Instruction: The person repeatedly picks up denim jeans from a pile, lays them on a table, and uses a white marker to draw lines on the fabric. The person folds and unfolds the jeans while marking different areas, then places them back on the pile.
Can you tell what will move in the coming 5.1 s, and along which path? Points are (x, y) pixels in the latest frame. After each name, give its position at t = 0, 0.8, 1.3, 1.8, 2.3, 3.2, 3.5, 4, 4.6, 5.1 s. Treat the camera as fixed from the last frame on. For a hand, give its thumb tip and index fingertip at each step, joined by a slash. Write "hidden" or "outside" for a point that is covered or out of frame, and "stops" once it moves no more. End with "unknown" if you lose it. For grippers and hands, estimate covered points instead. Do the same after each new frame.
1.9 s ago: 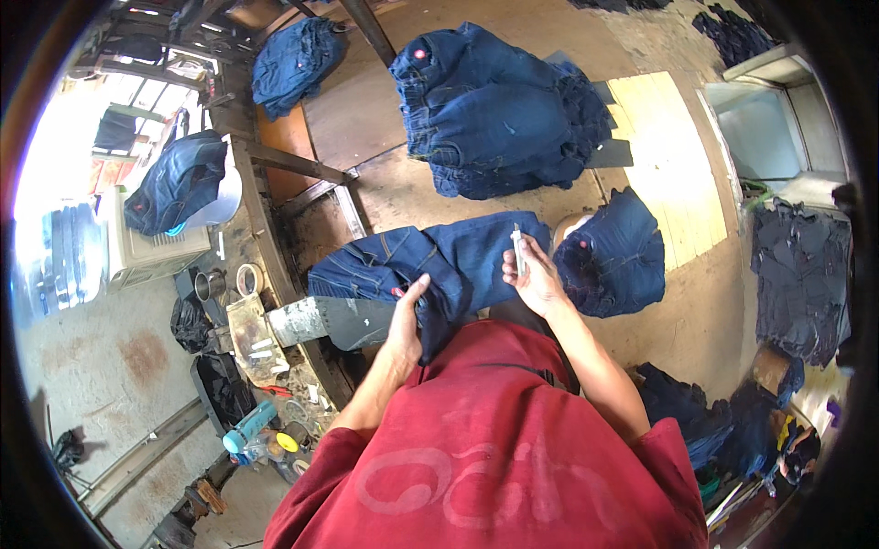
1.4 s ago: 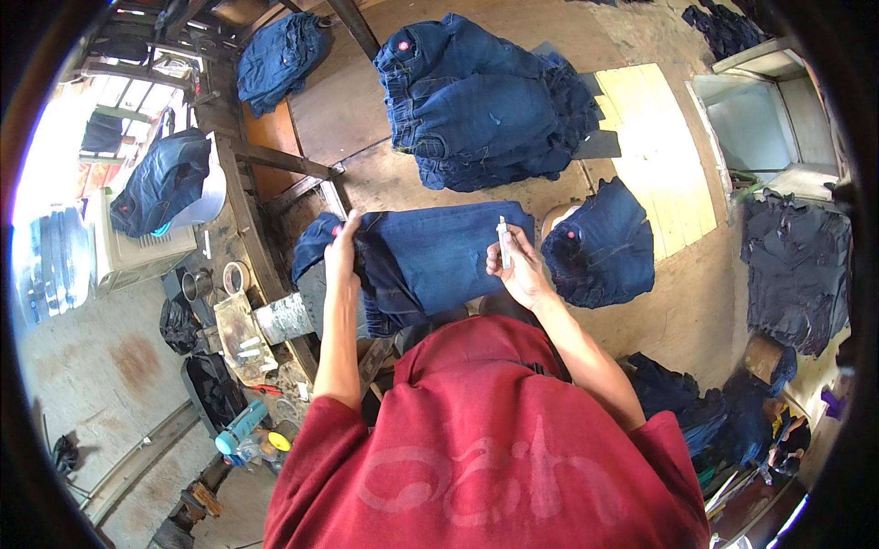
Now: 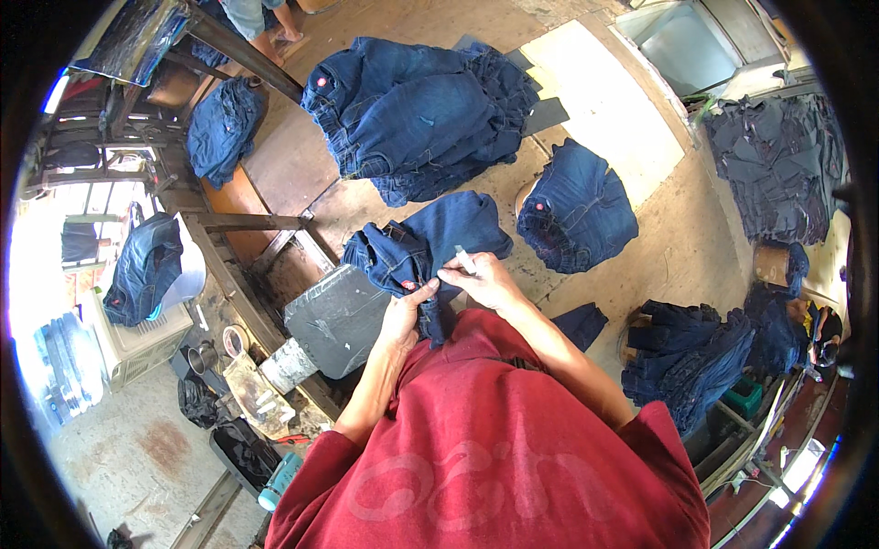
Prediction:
white marker: (466, 261) (490, 247) (460, 287) (452, 290) (454, 287) (541, 208) (444, 303) (408, 325) (428, 294) (390, 292)
blue denim jeans: (426, 250) (425, 251) (429, 254) (429, 252) (429, 251) (488, 174) (433, 229) (410, 281) (400, 287) (393, 284)
left hand: (432, 282)/(433, 273) (433, 283)/(441, 277) (446, 311)/(448, 297) (444, 312)/(449, 296) (439, 307)/(444, 288) (428, 193)/(453, 182) (339, 258)/(363, 237) (391, 376)/(392, 356) (379, 209)/(388, 216) (401, 212)/(385, 216)
right hand: (441, 272)/(447, 271) (481, 252)/(489, 252) (465, 296)/(469, 289) (456, 293)/(461, 282) (472, 294)/(473, 284) (517, 207)/(539, 205) (448, 303)/(451, 287) (383, 334)/(412, 330) (428, 301)/(435, 290) (393, 298)/(389, 291)

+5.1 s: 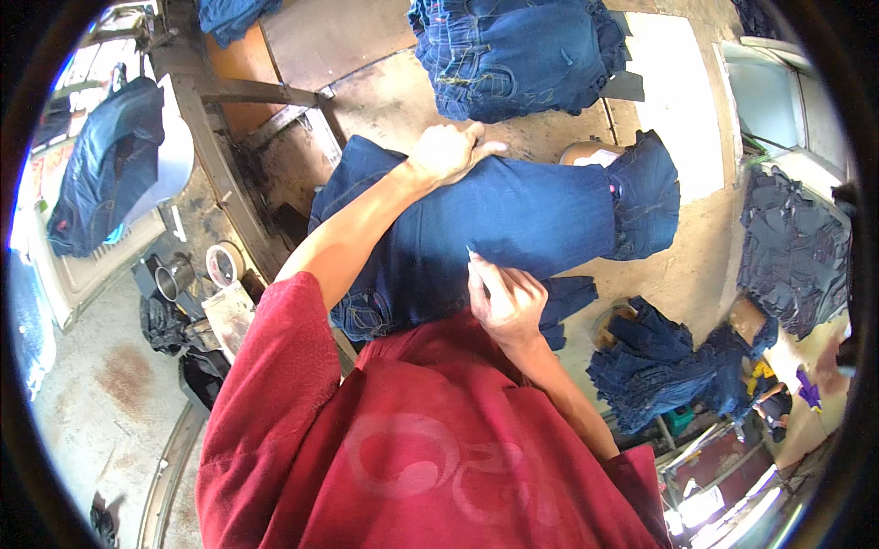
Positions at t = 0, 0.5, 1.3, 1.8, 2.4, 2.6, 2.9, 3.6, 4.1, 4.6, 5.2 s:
white marker: (477, 259) (472, 267) (478, 276) (472, 252) (478, 265) (478, 261) (480, 269) (482, 258) (534, 250) (489, 248) (513, 241)
left hand: (502, 151)/(472, 143) (493, 136)/(482, 127) (493, 141)/(483, 126) (493, 140)/(483, 128) (494, 142)/(483, 131) (494, 140)/(483, 131) (493, 140)/(482, 130) (493, 141)/(482, 130) (376, 224)/(312, 211) (385, 309)/(381, 289) (434, 289)/(430, 271)
right hand: (478, 267)/(478, 260) (471, 272)/(472, 270) (477, 276)/(478, 269) (474, 263)/(473, 260) (483, 274)/(481, 270) (480, 269)/(479, 266) (482, 272)/(481, 269) (483, 264)/(482, 266) (524, 246)/(535, 238) (485, 243)/(493, 242) (509, 245)/(514, 237)

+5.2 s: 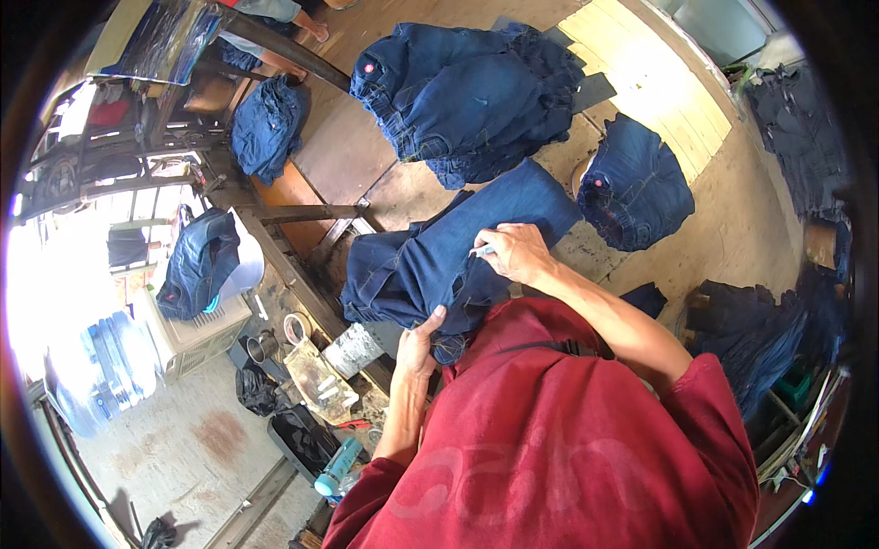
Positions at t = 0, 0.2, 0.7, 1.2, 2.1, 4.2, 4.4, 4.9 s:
white marker: (483, 250) (495, 248) (509, 275) (507, 282) (483, 283) (771, 71) (663, 111) (619, 214)
blue denim jeans: (446, 255) (453, 253) (456, 264) (455, 262) (456, 259) (559, 23) (459, 95) (459, 95)
left hand: (437, 305)/(438, 297) (440, 301)/(451, 293) (454, 316)/(466, 311) (463, 307)/(470, 302) (457, 338)/(462, 309) (423, 1)/outside (345, 132)/(339, 124) (426, 242)/(421, 246)
right hand: (481, 254)/(483, 247) (484, 257)/(499, 255) (492, 282)/(507, 286) (490, 288)/(508, 289) (485, 293)/(496, 288) (756, 52)/(753, 65) (650, 101)/(653, 114) (614, 233)/(625, 213)

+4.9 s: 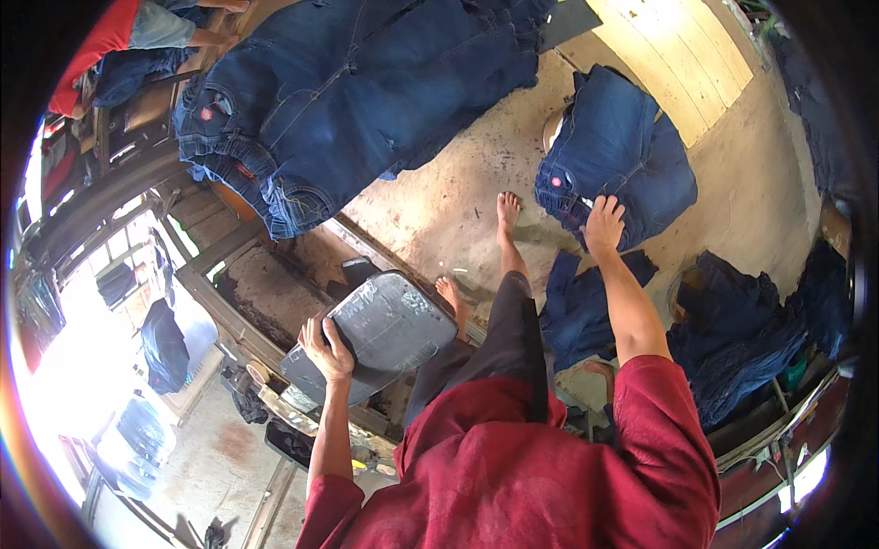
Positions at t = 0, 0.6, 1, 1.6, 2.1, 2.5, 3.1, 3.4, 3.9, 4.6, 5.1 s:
white marker: (591, 205) (653, 218) (449, 352) (520, 265) (691, 281) (365, 384) (523, 366) (511, 296) (397, 336) (412, 341) (387, 301)
blue denim jeans: (615, 158) (620, 180) (460, 256) (382, 314) (427, 277) (389, 315) (386, 325) (373, 333) (395, 320) stops
left hand: (326, 319)/(326, 313) (510, 328)/(508, 296) (390, 252)/(420, 242) (289, 352)/(294, 343) (493, 322)/(480, 270) (496, 285)/(478, 260) (399, 331)/(354, 299) (355, 349)/(302, 329) (424, 258)/(393, 240) (402, 221)/(385, 199) (401, 217)/(384, 198)
right hand: (583, 227)/(599, 204) (621, 217)/(648, 207) (433, 358)/(445, 349) (524, 227)/(511, 230) (636, 216)/(658, 257) (348, 378)/(345, 381) (424, 300)/(484, 328) (502, 308)/(513, 290) (405, 346)/(397, 335) (413, 345)/(405, 332) (393, 311)/(388, 307)

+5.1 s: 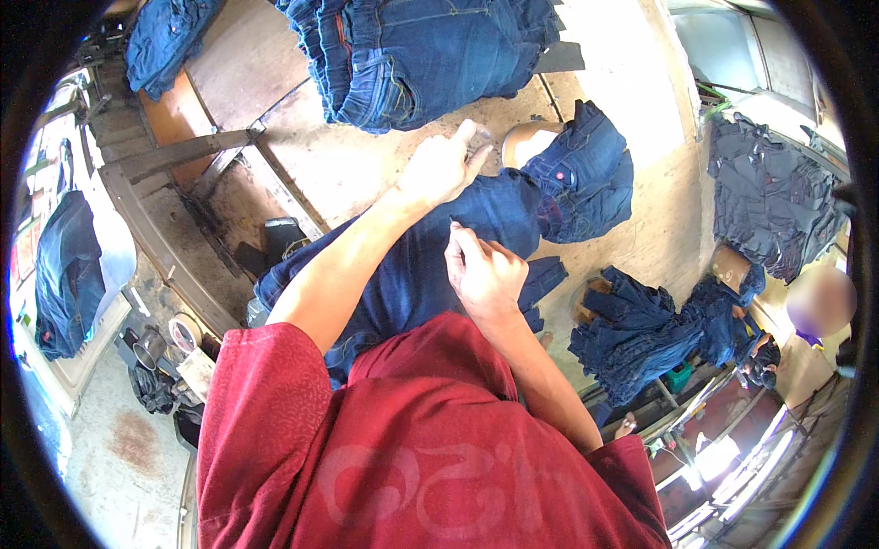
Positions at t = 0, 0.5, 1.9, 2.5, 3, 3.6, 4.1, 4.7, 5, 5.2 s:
white marker: (456, 229) (463, 234) (470, 239) (469, 238) (550, 224) (504, 235) (369, 267) (373, 275) (377, 272) (377, 264)
blue denim jeans: (416, 261) (415, 264) (419, 265) (419, 264) (402, 260) (402, 273) (395, 275) (394, 267) (393, 265) (394, 260)
left hand: (487, 152)/(473, 129) (485, 152)/(470, 130) (486, 148)/(474, 134) (486, 147)/(476, 134) (386, 228)/(351, 188) (380, 249)/(356, 227) (372, 248)/(364, 235) (375, 244)/(359, 237) stops
right hand: (458, 242)/(459, 234) (464, 243)/(462, 234) (470, 245)/(471, 244) (472, 246)/(473, 246) (540, 216)/(540, 222) (503, 245)/(510, 236) (372, 281)/(371, 272) (375, 279)/(373, 272) stops

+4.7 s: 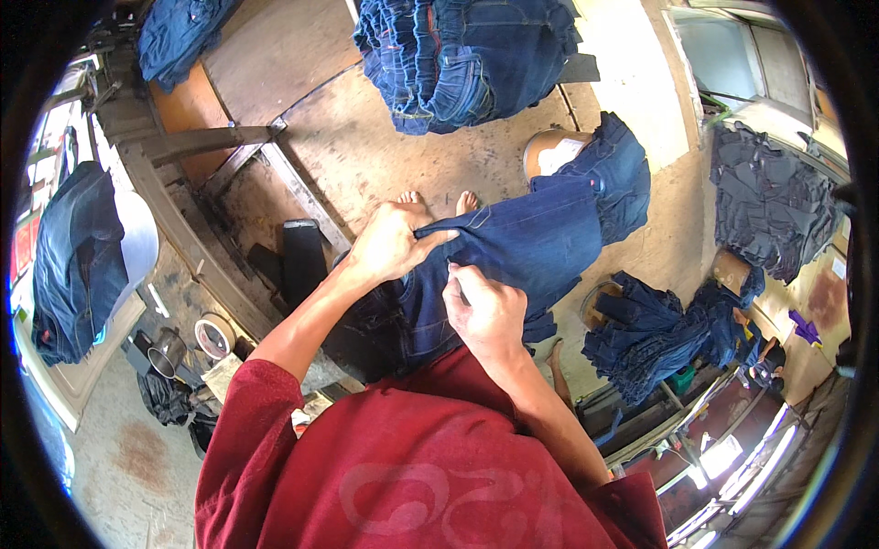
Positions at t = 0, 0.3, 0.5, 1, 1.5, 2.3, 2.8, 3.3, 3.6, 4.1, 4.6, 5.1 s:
white marker: (453, 270) (453, 268) (457, 259) (457, 262) (472, 278) (466, 278) (466, 267) (466, 275) (467, 266) (467, 265) (548, 268) (567, 298)
blue denim jeans: (467, 264) (468, 261) (469, 256) (469, 258) (471, 254) (470, 260) (471, 256) (472, 258) (472, 256) (473, 254) (473, 271) (485, 267)
left hand: (449, 239)/(429, 232) (451, 238)/(428, 234) (451, 237)/(428, 233) (452, 234)/(429, 232) (449, 232)/(426, 232) (449, 227)/(427, 229) (449, 228)/(426, 230) (448, 229)/(427, 228) (447, 227)/(426, 228) (449, 225)/(427, 226) (416, 321)/(372, 303) (452, 326)/(455, 304)
right hand: (454, 274)/(455, 267) (456, 278)/(455, 270) (456, 272)/(458, 269) (458, 271)/(460, 269) (463, 277)/(464, 271) (464, 282)/(466, 282) (466, 278)/(468, 278) (469, 279)/(467, 275) (470, 278)/(470, 274) (468, 274)/(468, 275) (548, 277)/(560, 250) (559, 300)/(557, 287)

